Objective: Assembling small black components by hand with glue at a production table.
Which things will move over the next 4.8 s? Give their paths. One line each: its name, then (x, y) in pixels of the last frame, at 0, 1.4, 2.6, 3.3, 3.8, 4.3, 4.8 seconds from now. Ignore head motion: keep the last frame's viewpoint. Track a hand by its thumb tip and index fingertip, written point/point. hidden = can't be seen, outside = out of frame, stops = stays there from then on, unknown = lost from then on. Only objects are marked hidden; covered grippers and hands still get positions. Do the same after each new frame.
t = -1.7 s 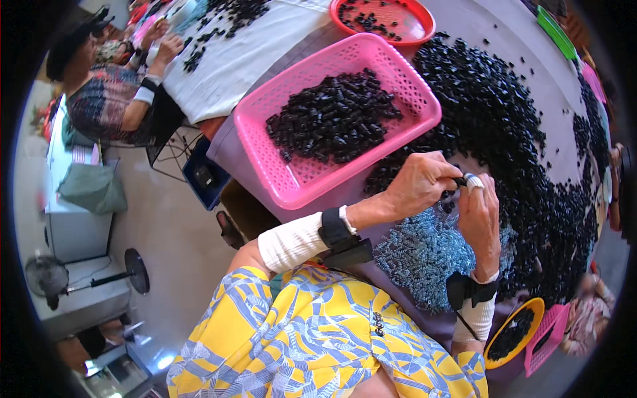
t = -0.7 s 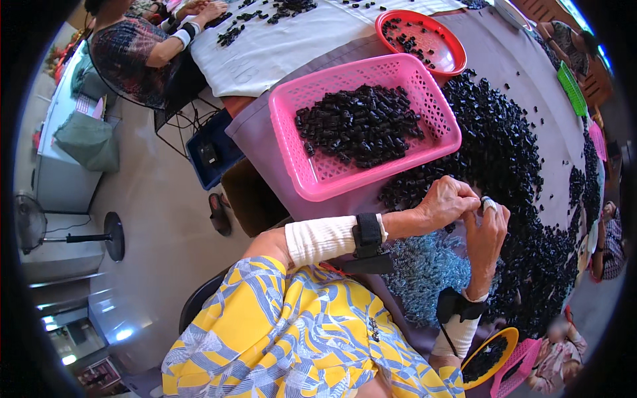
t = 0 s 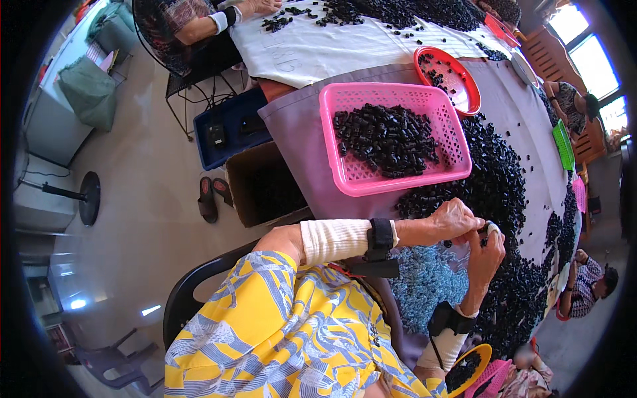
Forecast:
small black plastic component: hidden hidden hidden (459, 233) (462, 216) (463, 223) (471, 227)
left hand: (482, 220)/(471, 235) (429, 124)/(423, 130) (460, 215)/(455, 216) (457, 233)/(458, 227) (461, 217)/(460, 214) (462, 225)/(461, 221) (469, 229)/(470, 226)
right hand: (471, 230)/(484, 225) (484, 248)/(490, 247) (444, 244)/(449, 241) (453, 242)/(460, 239) (465, 239)/(467, 237) (464, 242)/(470, 241) (467, 237)/(475, 236)

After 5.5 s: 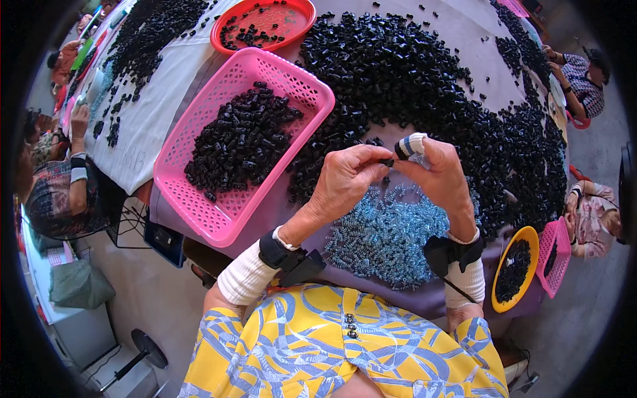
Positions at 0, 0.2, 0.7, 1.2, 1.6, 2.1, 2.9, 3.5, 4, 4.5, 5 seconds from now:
small black plastic component: (386, 162) (385, 161) (387, 163) (371, 147) (379, 151) (384, 157) (388, 148) stops
small black plastic cap: hidden hidden hidden hidden hidden (394, 161) (401, 148) (397, 147) (398, 143) (395, 141) (392, 144)
left hand: (380, 167)/(388, 154) (379, 166)/(388, 154) (384, 169)/(391, 156) (367, 151)/(371, 143) (374, 155)/(376, 147) (387, 164)/(388, 155) (386, 158)/(389, 144) (384, 156)/(389, 140) (381, 153)/(390, 136) (380, 152)/(386, 137) (378, 153)/(385, 138)
right hand: (397, 165)/(402, 152) (393, 166)/(398, 148) (393, 166)/(394, 150) (391, 177)/(400, 169) (391, 180)/(395, 170) (396, 173)/(402, 159) (405, 157)/(412, 147) (401, 155)/(407, 147) (403, 152)/(407, 143) (399, 149)/(401, 139) (397, 153)/(399, 147)

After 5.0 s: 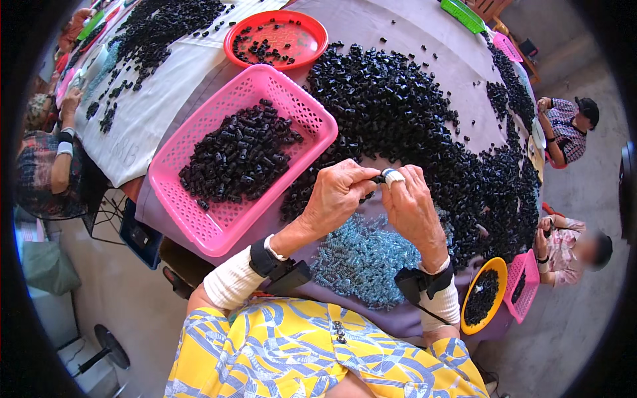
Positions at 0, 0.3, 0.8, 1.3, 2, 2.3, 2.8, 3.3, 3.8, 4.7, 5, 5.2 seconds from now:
small black plastic component: (378, 179) (377, 183) (374, 178) (378, 177) (376, 183) (374, 180) (336, 145) hidden hidden hidden hidden hidden
left hand: (370, 185)/(378, 172) (368, 188)/(377, 175) (367, 184)/(372, 176) (370, 175)/(376, 189) (367, 177)/(378, 186) (364, 174)/(376, 184) (328, 151)/(347, 154) (311, 146)/(331, 154) (353, 172)/(359, 173) (368, 184)/(369, 174) (368, 190)/(371, 179) (369, 193)/(372, 180)
right hand: (386, 186)/(390, 181) (386, 191)/(389, 188) (375, 190)/(381, 183) (368, 188)/(382, 178) (366, 190)/(381, 186) (367, 188)/(382, 187) (397, 177)/(405, 167) (379, 189)/(376, 185) (380, 186)/(386, 182) (382, 190)/(387, 187) (382, 187)/(388, 179) (379, 190)/(386, 180)

